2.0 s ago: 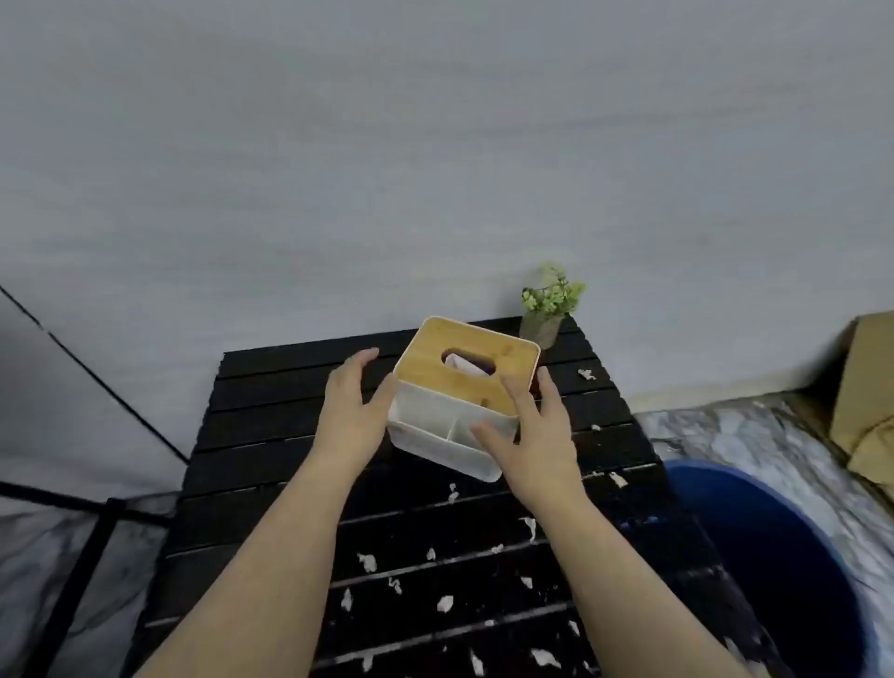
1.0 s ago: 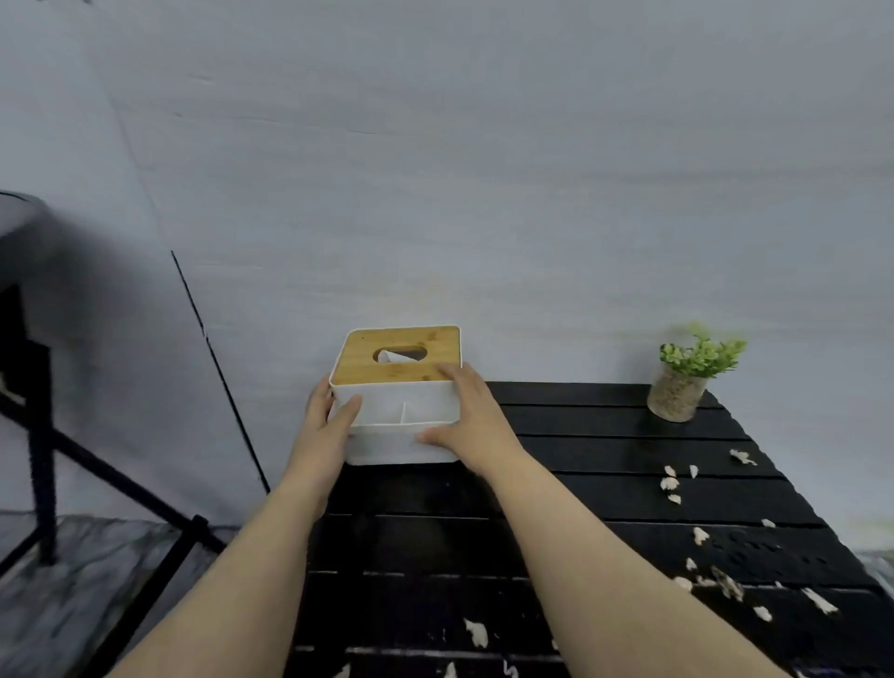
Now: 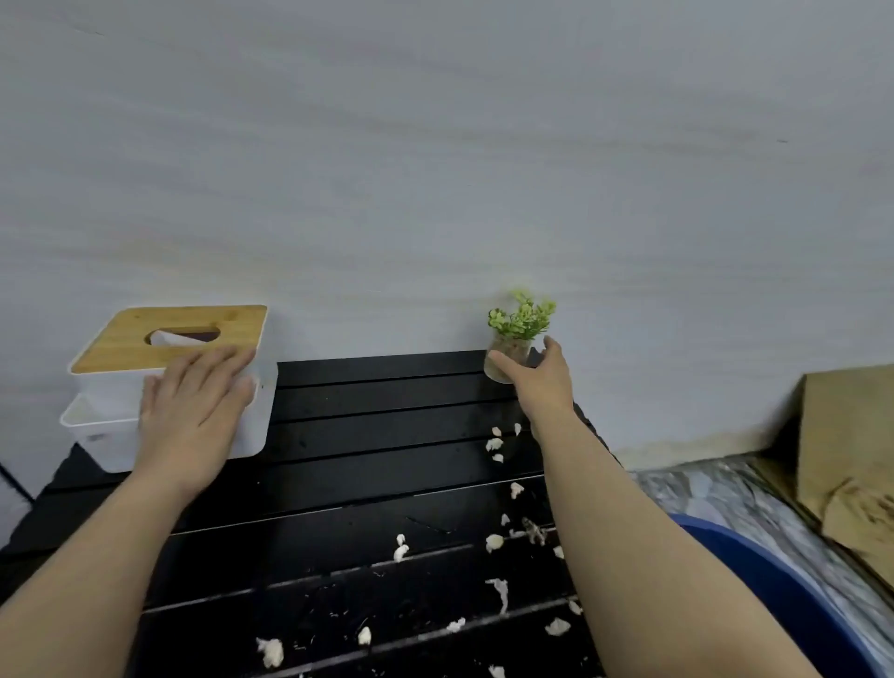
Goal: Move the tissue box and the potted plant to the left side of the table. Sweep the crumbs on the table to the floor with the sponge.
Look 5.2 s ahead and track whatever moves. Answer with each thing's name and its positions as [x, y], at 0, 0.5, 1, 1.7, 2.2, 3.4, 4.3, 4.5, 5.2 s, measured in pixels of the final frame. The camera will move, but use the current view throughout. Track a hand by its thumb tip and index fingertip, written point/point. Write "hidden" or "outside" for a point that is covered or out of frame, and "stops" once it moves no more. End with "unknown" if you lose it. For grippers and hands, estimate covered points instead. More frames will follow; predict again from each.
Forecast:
small green potted plant: [514, 340] [514, 336] [343, 347] [327, 352] stops
pale crumbs: [475, 559] [475, 559] [475, 559] [475, 559] [475, 559] [475, 559] outside outside outside
left hand: [246, 377]/[251, 345] [241, 378]/[251, 346] [245, 368]/[255, 338] [350, 542]/[360, 487] outside outside outside outside outside
right hand: [490, 349]/[544, 335] [481, 343]/[522, 339] [309, 367]/[342, 346] [521, 536]/[529, 481] outside outside outside outside outside

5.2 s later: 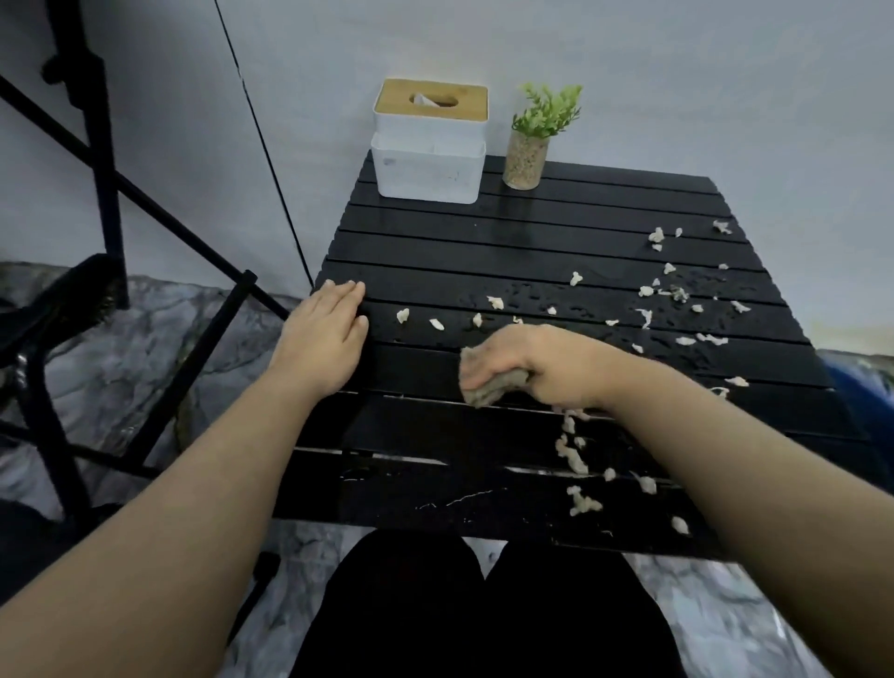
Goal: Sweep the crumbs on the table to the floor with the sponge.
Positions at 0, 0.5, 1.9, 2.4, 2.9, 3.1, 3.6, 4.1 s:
gray-brown sponge: [493, 376] [397, 318] [555, 312] [483, 315] [489, 395] [405, 449] [604, 411] [667, 427]
pale crumbs: [629, 335] [644, 335] [625, 386] [630, 379] [659, 394] [659, 394] [678, 391] [683, 366]
left hand: [362, 313]/[358, 279] [361, 314]/[357, 280] [433, 312]/[425, 278] [433, 313]/[425, 279] [337, 389]/[334, 348] [335, 416]/[331, 367] [412, 403]/[405, 356] [516, 394]/[501, 347]
right hand: [512, 379]/[468, 389] [415, 319]/[373, 318] [578, 316]/[540, 318] [512, 321]/[466, 316] [502, 433]/[483, 373] [352, 511]/[370, 448] [619, 455]/[614, 409] [699, 459]/[678, 418]

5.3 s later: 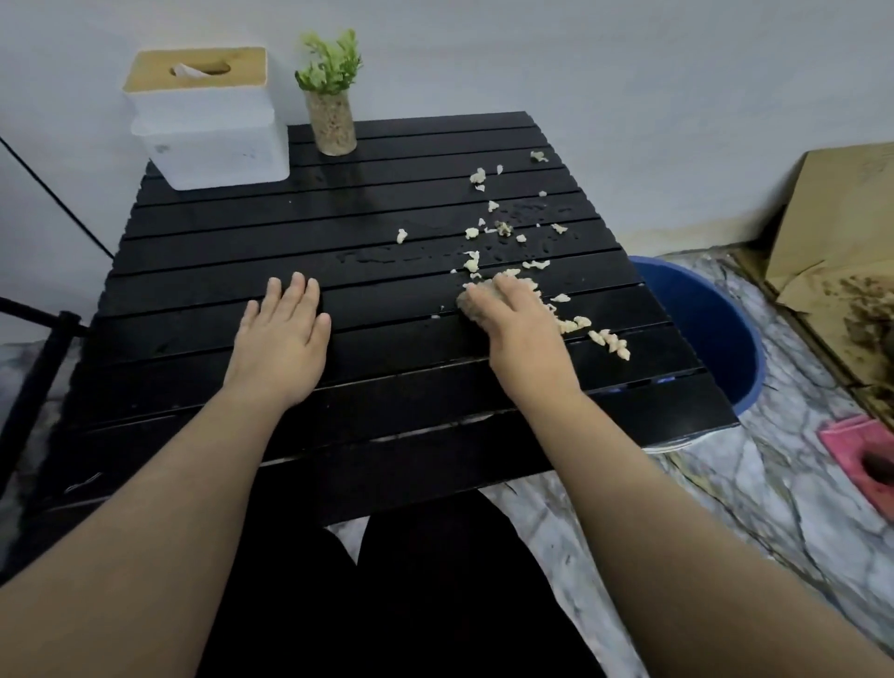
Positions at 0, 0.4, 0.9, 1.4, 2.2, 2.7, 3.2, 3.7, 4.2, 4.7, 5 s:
gray-brown sponge: [482, 303] [417, 346] [496, 406] [560, 335] [463, 298] [446, 256] [423, 216] [522, 412] [575, 348] [601, 281] [571, 133]
pale crumbs: [520, 277] [529, 284] [529, 284] [542, 279] [535, 274] [530, 274] [535, 280] [532, 277] [532, 277] [530, 275] [538, 279]
left hand: [321, 315]/[307, 277] [320, 314]/[307, 279] [394, 313]/[381, 275] [441, 321]/[425, 283] [357, 253]/[346, 223] [336, 238]/[326, 209] [333, 241]/[323, 211] [427, 261]/[416, 234] [471, 294]/[454, 258] [452, 259]/[444, 233] [416, 213]/[404, 184]
right hand: [489, 310]/[476, 276] [409, 380]/[390, 356] [506, 451]/[467, 419] [559, 370]/[534, 341] [471, 320]/[442, 295] [445, 286]/[424, 247] [421, 237]/[410, 210] [528, 428]/[488, 433] [602, 376]/[556, 353] [604, 306]/[576, 284] [572, 162]/[554, 136]

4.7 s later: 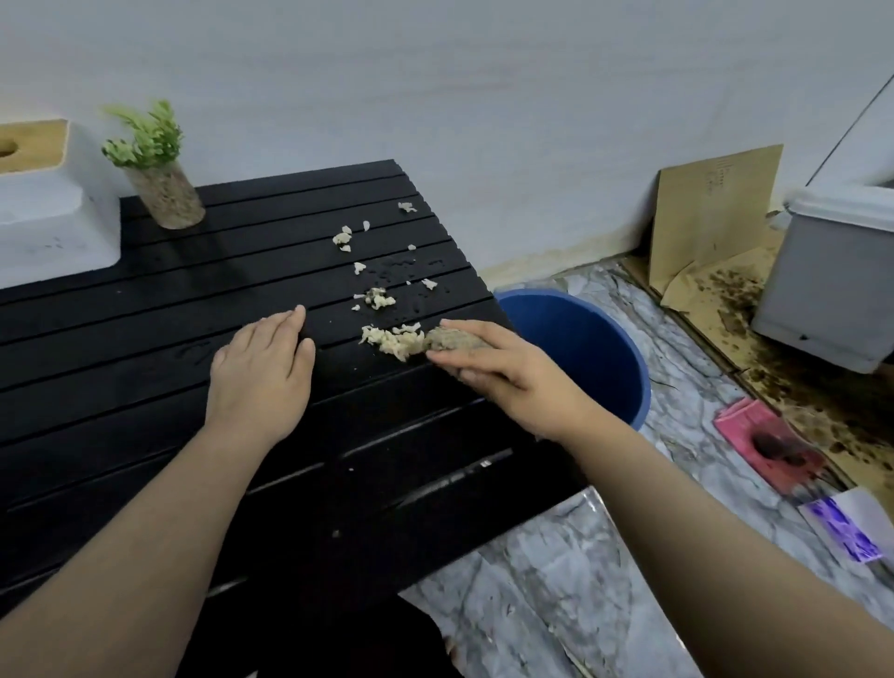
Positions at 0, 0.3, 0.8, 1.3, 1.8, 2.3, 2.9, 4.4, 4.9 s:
gray-brown sponge: [457, 345] [416, 190] [379, 209] [360, 192] [385, 232] [409, 287] [424, 270] [434, 298] [543, 379]
pale crumbs: [400, 337] [409, 340] [424, 362] [422, 359] [416, 347] [416, 341] [417, 341] [429, 348] [443, 347]
left hand: [305, 338]/[297, 307] [269, 285]/[254, 253] [270, 286]/[258, 254] [271, 285]/[259, 252] [270, 287]/[259, 255] [271, 288]/[260, 256] [272, 287]/[260, 257] [341, 322]/[333, 290] [348, 339]/[338, 302]
right hand: [465, 371]/[432, 352] [423, 218]/[400, 194] [380, 220]/[366, 192] [361, 199]/[350, 171] [389, 242]/[366, 220] [410, 296]/[377, 272] [424, 277]/[394, 251] [439, 304]/[413, 283] [539, 395]/[518, 360]

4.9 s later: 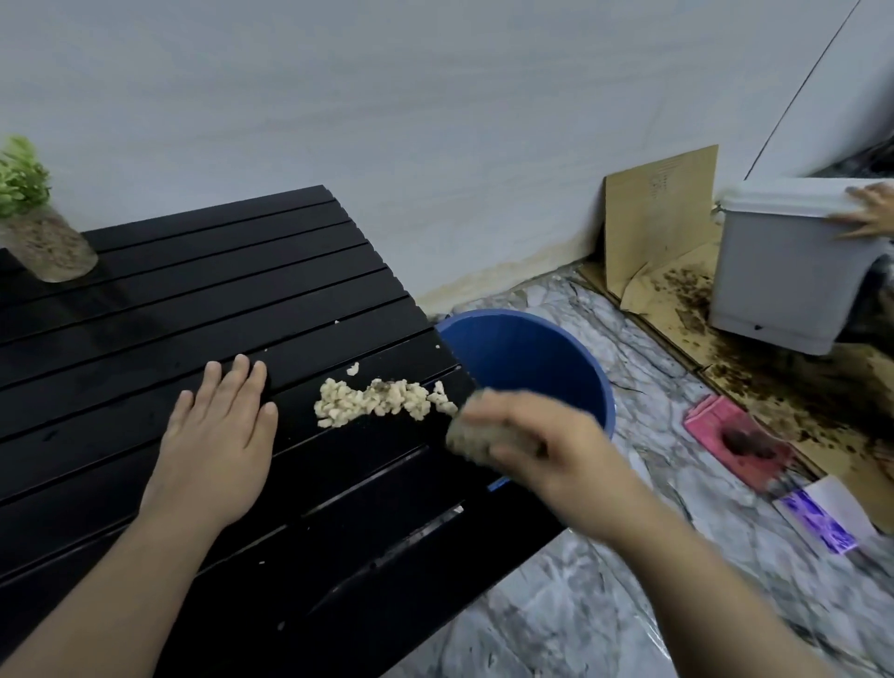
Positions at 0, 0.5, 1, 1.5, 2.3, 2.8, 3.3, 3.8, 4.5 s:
gray-brown sponge: [489, 433] [466, 385] [341, 354] [414, 339] [364, 350] [363, 379] [391, 404] [468, 349] [397, 346]
pale crumbs: [380, 398] [374, 399] [372, 398] [403, 420] [406, 421] [382, 438] [460, 394] hidden hidden
left hand: [265, 401]/[255, 357] [266, 401]/[253, 359] [266, 399]/[250, 356] [267, 401]/[254, 358] [252, 398]/[243, 360] [255, 401]/[245, 362] [271, 411]/[270, 368] [271, 405]/[269, 362] [152, 428]/[135, 390]
right hand: [487, 451]/[458, 414] [465, 393]/[441, 359] [352, 371]/[311, 354] [417, 351]/[387, 331] [366, 357]/[325, 344] [374, 383]/[331, 360] [383, 444]/[339, 403] [478, 352]/[449, 334] [394, 350]/[379, 310]

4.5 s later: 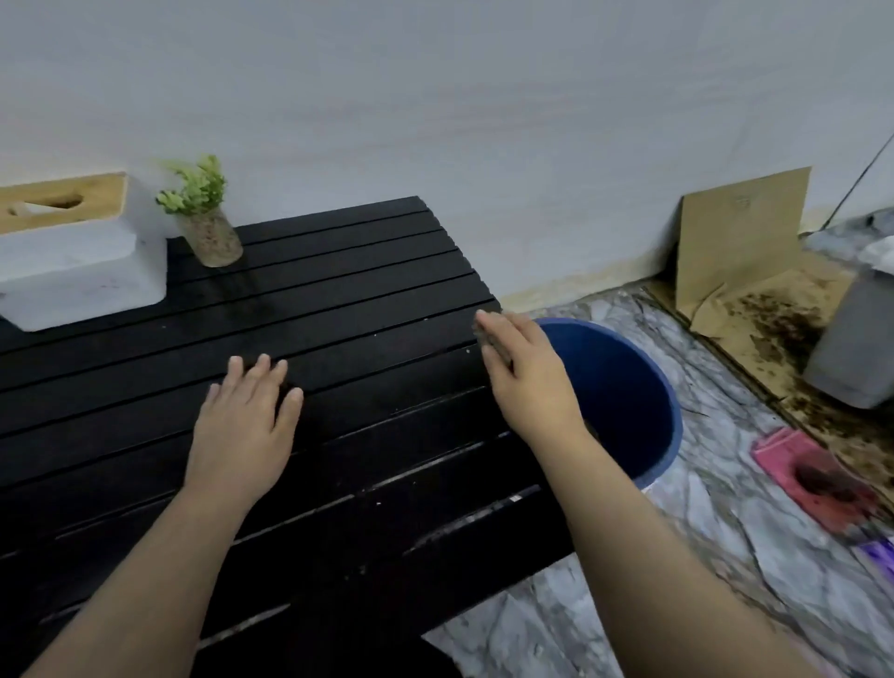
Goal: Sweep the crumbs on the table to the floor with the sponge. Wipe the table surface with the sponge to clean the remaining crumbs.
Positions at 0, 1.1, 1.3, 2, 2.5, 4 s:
gray-brown sponge: [492, 340] [573, 350] [454, 482] [504, 466] [490, 437] outside
left hand: [294, 388]/[278, 357] [254, 404]/[242, 369] [328, 424]/[317, 385] [381, 473]/[370, 426] [10, 657]/[24, 578] outside
right hand: [489, 343]/[479, 309] [568, 344]/[557, 325] [447, 501]/[432, 472] [499, 506]/[480, 473] [477, 454]/[479, 408] outside

